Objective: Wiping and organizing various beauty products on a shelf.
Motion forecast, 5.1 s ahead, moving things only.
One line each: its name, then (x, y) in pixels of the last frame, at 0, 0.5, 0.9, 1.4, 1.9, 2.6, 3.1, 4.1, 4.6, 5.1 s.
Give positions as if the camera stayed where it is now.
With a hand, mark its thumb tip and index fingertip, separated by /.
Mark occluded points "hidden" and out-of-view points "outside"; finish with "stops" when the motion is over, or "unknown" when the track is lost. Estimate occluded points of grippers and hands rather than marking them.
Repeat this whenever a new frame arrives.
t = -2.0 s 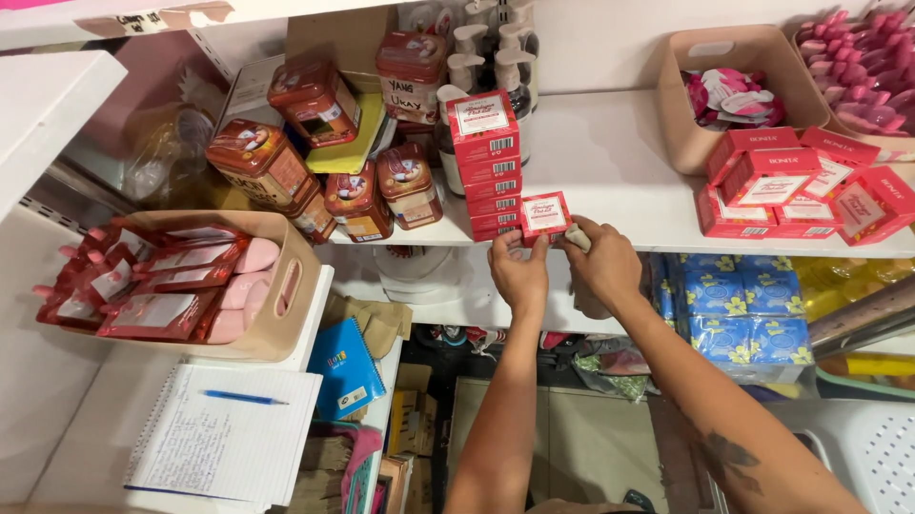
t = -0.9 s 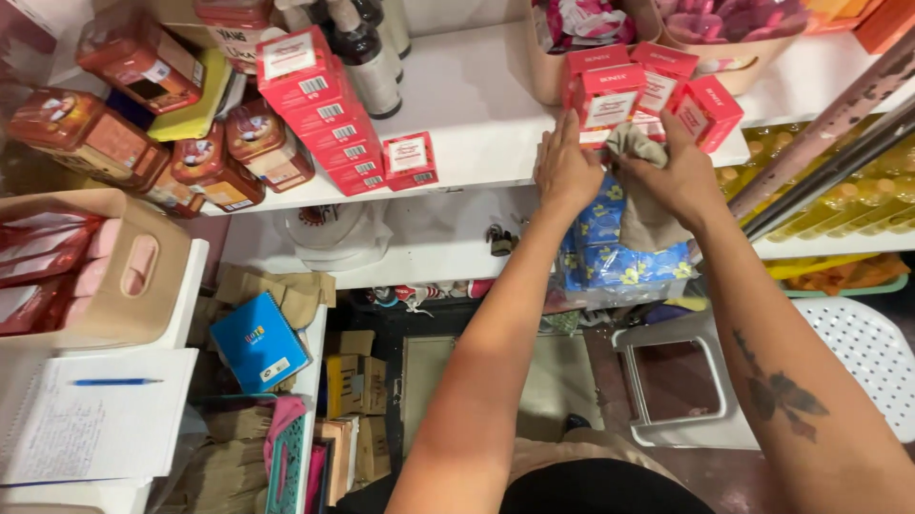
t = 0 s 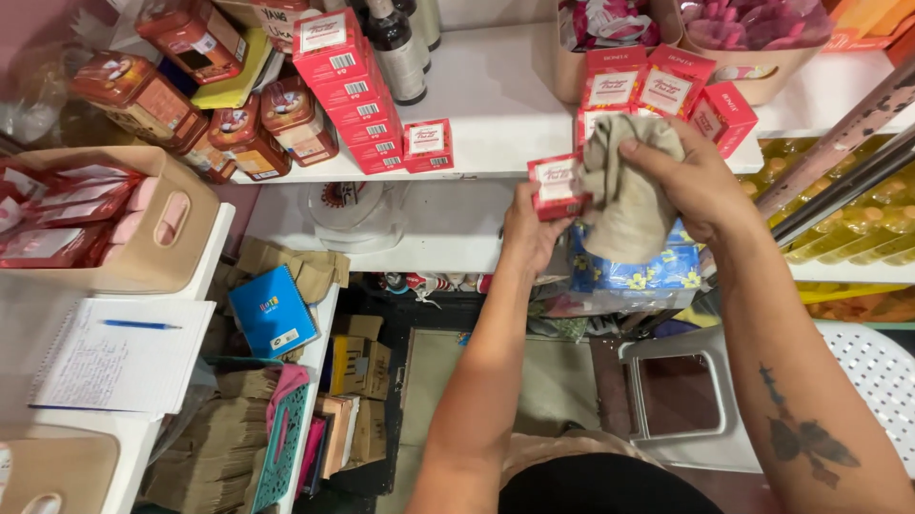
beige cleaning cloth: (629, 186) (516, 220) (507, 209) (509, 220) (493, 198) (481, 215) (453, 186) (585, 186) (626, 206) (636, 143)
red Pond's cream box: (555, 186) (519, 213) (493, 234) (487, 228) (481, 224) (432, 164) (406, 147) (414, 123) stops
left hand: (534, 181)/(553, 177) (497, 212)/(513, 206) (484, 209)/(509, 210) (467, 209)/(489, 206) (462, 207)/(478, 198) (418, 175)/(417, 164) (401, 176)/(385, 156) (544, 174)/(543, 138) (580, 192)/(579, 172) (587, 136)/(576, 100)
right hand: (626, 146)/(622, 128) (515, 223)/(517, 189) (508, 200)/(518, 185) (512, 236)/(514, 209) (494, 205)/(494, 176) (456, 191)/(467, 165) (429, 163)/(443, 148) (574, 188)/(616, 144) (608, 204)/(639, 152) (623, 148)/(651, 95)

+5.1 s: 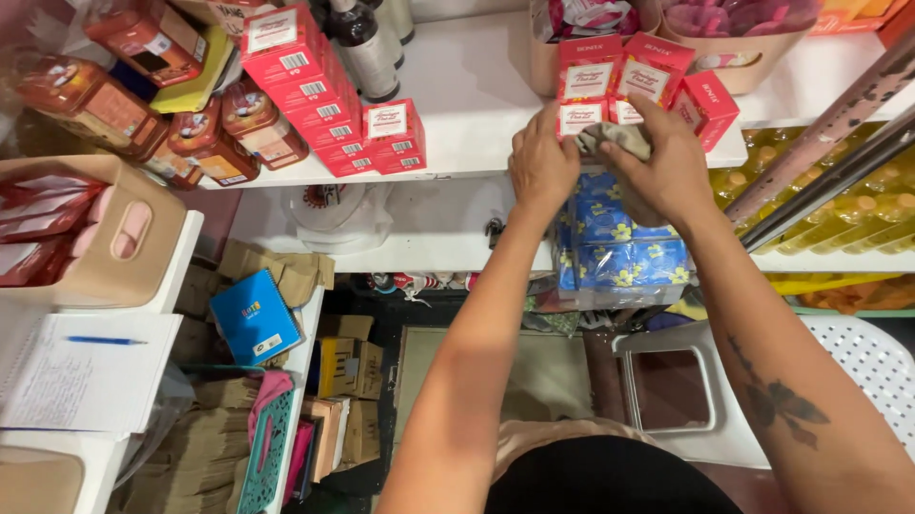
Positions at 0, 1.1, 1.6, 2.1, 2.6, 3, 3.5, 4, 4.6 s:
beige cleaning cloth: (618, 146) (627, 146) (569, 125) (524, 155) (486, 183) (553, 202) (495, 196) (485, 189) (526, 221)
red Pond's cream box: (588, 71) (559, 94) (553, 142) (542, 191) (534, 204) (527, 214) (513, 230) (507, 216) (494, 209)
left hand: (568, 138)/(556, 101) (539, 89)/(547, 93) (552, 128)/(587, 124) (525, 159)/(558, 157) (507, 180)/(535, 177) (491, 196)/(523, 197) (494, 201)/(518, 194) (476, 200)/(511, 199) (445, 194)/(478, 198)
right hand: (605, 151)/(633, 94) (627, 121)/(642, 93) (570, 134)/(585, 94) (527, 162)/(533, 132) (478, 195)/(483, 167) (553, 173)/(561, 162) (496, 219)/(498, 186) (489, 201)/(487, 176) (529, 188)/(514, 188)

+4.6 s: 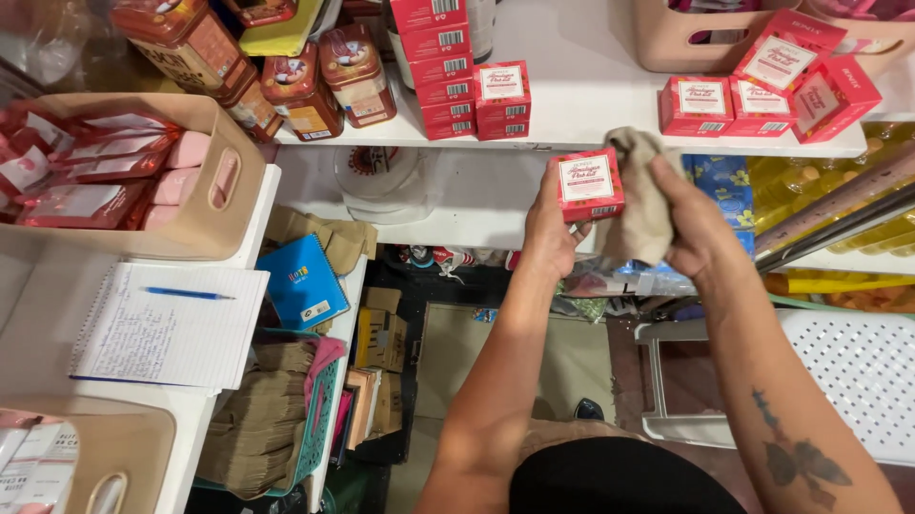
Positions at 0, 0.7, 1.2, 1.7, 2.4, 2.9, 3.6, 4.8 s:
beige cleaning cloth: (642, 197) (557, 108) (544, 79) (750, 93) (759, 137) (739, 139) (646, 138) (634, 176)
red Pond's cream box: (588, 184) (511, 84) (495, 80) (503, 82) stops
red Pond's cream box: (696, 104) (696, 104) (696, 104) (696, 104) (681, 110) (681, 128) (632, 179) (588, 157)
left hand: (550, 164)/(576, 172) (515, 126)/(475, 88) (491, 109)/(473, 86) (622, 124)/(613, 84) (667, 141)/(650, 79) (684, 162)/(648, 106) (659, 184)/(635, 133) (578, 191)/(562, 133)
right hand: (656, 161)/(628, 161) (527, 115)/(541, 79) (528, 103)/(546, 77) (722, 123)/(756, 91) (737, 169)/(767, 127) (721, 164)/(741, 129) (652, 160)/(675, 127) (628, 147)/(620, 135)

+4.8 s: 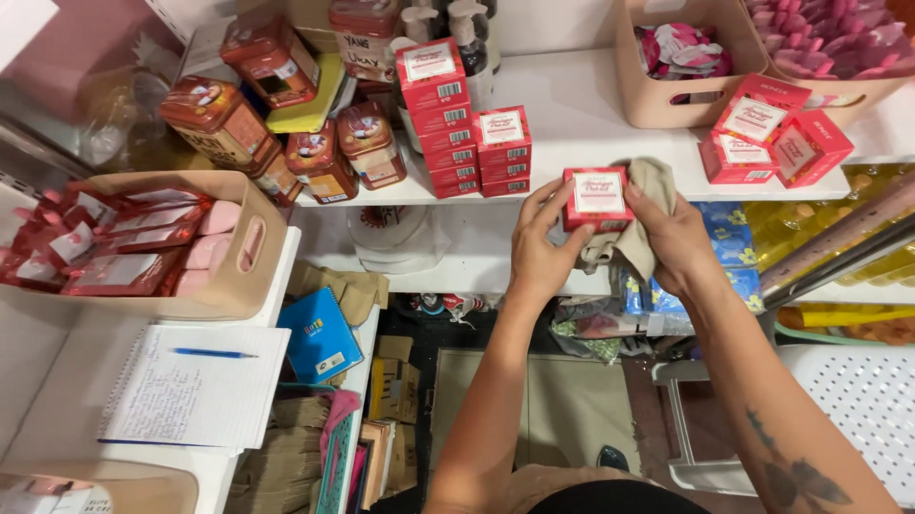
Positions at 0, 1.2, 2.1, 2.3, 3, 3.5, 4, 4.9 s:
beige cleaning cloth: (640, 214) (555, 126) (783, 168) (775, 162) (780, 160) (692, 173) (617, 186) (614, 197)
red Pond's cream box: (596, 198) (506, 118) stops
red Pond's cream box: (759, 111) (759, 111) (759, 111) (765, 97) (754, 101) (614, 196) (596, 222) (577, 211)
left hand: (589, 230)/(571, 179) (506, 148)/(484, 116) (716, 144)/(713, 112) (712, 139)/(707, 92) (728, 132)/(698, 109) (600, 209)/(579, 192) (585, 232)/(570, 210) (558, 218)/(548, 206)
right hand: (633, 189)/(624, 177) (541, 147)/(564, 117) (765, 192)/(823, 132) (754, 188)/(815, 114) (757, 171)/(789, 104) (684, 172)/(688, 143) (621, 202)/(630, 183) (614, 215)/(630, 184)

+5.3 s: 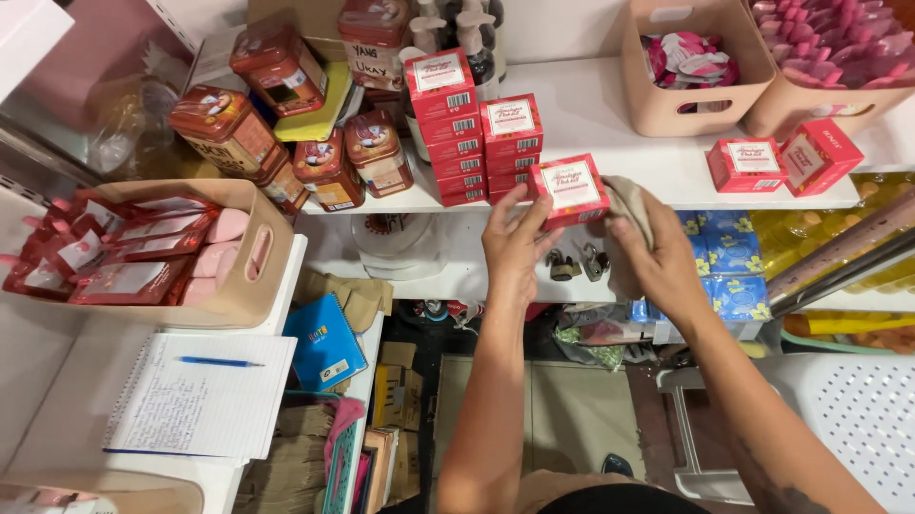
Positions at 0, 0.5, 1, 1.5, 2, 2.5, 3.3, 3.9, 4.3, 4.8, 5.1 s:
beige cleaning cloth: (629, 226) (580, 131) (559, 120) (605, 155) (750, 172) (749, 205) (723, 207) (626, 209) (619, 204) (649, 207) (615, 209)
red Pond's cream box: (569, 190) (523, 102) (511, 105) stops
red Pond's cream box: (746, 164) (746, 164) (746, 164) (746, 164) (746, 164) (729, 147) (617, 212) (614, 253) (607, 246) (616, 231) (599, 250)
left hand: (546, 202)/(529, 187) (514, 139)/(486, 111) (499, 128)/(479, 107) (550, 151)/(510, 132) (689, 188)/(685, 163) (699, 177)/(683, 156) (601, 206)/(610, 206) (606, 221)/(620, 217) (599, 226)/(612, 220) (599, 220)/(607, 219) (596, 222)/(605, 217)
right hand: (614, 223)/(622, 183) (557, 141)/(574, 109) (542, 134)/(559, 102) (602, 174)/(617, 134) (744, 185)/(777, 158) (750, 197)/(760, 164) (745, 193)/(726, 185) (622, 235)/(630, 202) (621, 222)/(628, 189) (652, 209)/(658, 197) (612, 232)/(620, 204)

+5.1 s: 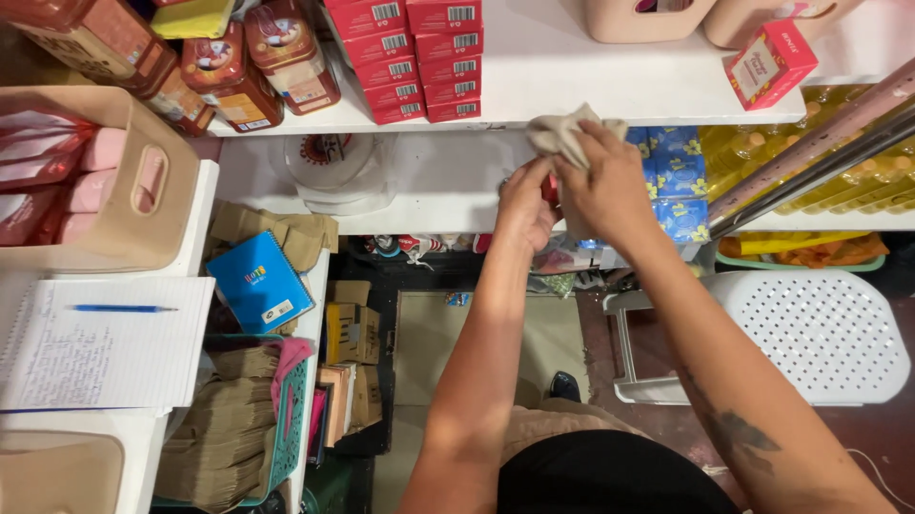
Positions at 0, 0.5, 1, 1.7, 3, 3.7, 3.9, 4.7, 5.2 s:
beige cleaning cloth: (565, 138) (567, 146) (552, 145) (562, 112) outside (762, 123) (775, 141) (747, 103) (776, 111)
red Pond's cream box: (549, 188) (542, 169) (537, 190) (511, 15) outside outside outside hidden hidden
red Pond's cream box: (769, 64) (769, 64) (769, 64) (769, 64) (769, 64) (769, 64) (769, 64) (746, 61) (778, 56)
left hand: (547, 156)/(557, 152) (529, 153)/(538, 155) (531, 160)/(543, 161) (501, 38)/(460, 7) (464, 10)/outside (655, 100)/(642, 65) (687, 110)/(679, 76) (685, 98)/(683, 62) (729, 119)/(742, 72)
right hand: (561, 165)/(571, 132) (565, 161)/(578, 134) (551, 179)/(552, 141) (540, 82)/(556, 36) (572, 9)/outside (764, 123)/(792, 93) (771, 129)/(826, 88) (760, 89)/(779, 55) (765, 91)/(818, 53)

